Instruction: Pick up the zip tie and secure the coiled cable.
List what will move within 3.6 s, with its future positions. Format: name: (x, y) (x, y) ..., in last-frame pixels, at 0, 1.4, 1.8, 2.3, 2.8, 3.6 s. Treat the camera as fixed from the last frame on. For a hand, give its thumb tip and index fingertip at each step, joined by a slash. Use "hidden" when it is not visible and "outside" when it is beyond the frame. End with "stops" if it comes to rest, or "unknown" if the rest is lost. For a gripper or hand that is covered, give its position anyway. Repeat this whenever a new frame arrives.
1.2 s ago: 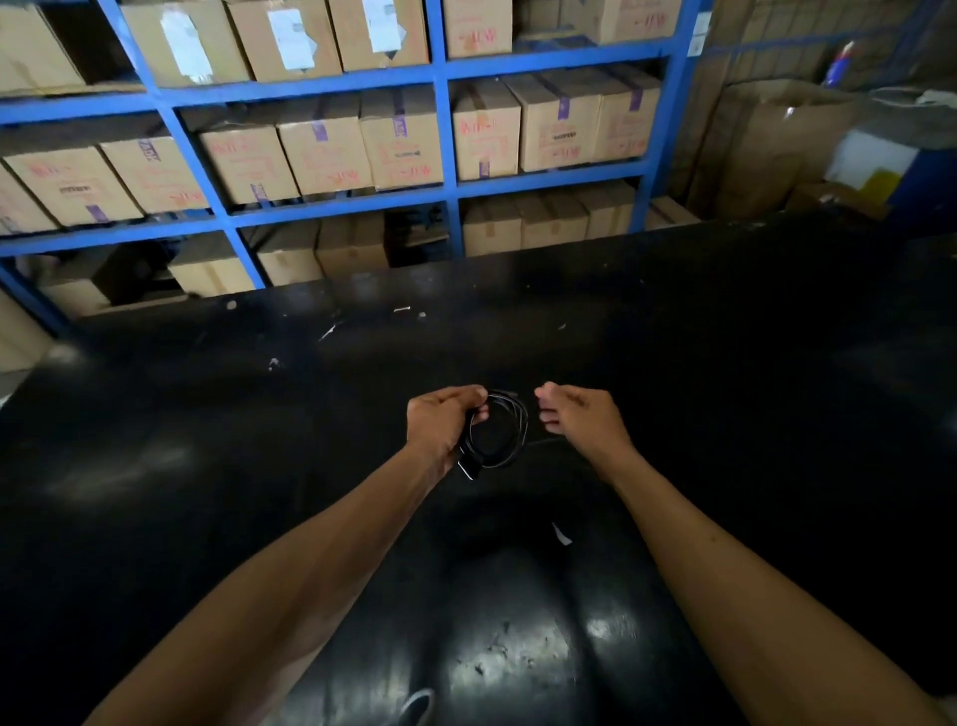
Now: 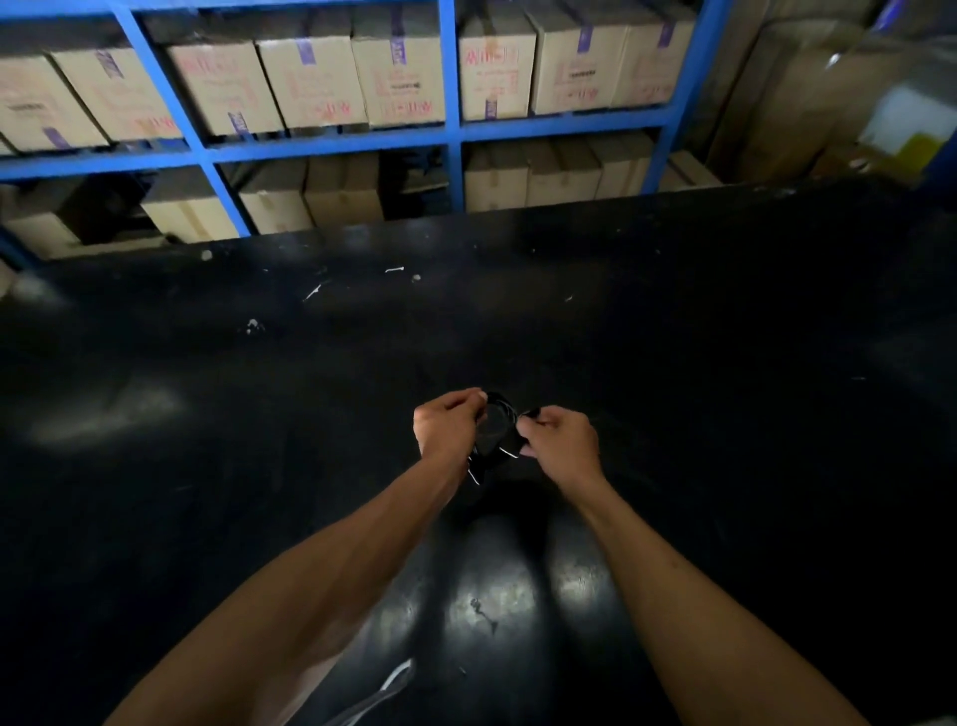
coiled black cable: (492, 433) (499, 399) (498, 420) (488, 424) (491, 418) (463, 434)
left hand: (483, 399)/(485, 395) (504, 378)/(494, 339) (495, 397)/(506, 382) (488, 388)/(498, 377) (484, 401)/(483, 395) (429, 442)/(428, 421)
right hand: (520, 425)/(519, 423) (513, 361)/(508, 366) (519, 379)/(526, 371) (512, 365)/(510, 366) (539, 374)/(519, 364) (499, 434)/(515, 418)

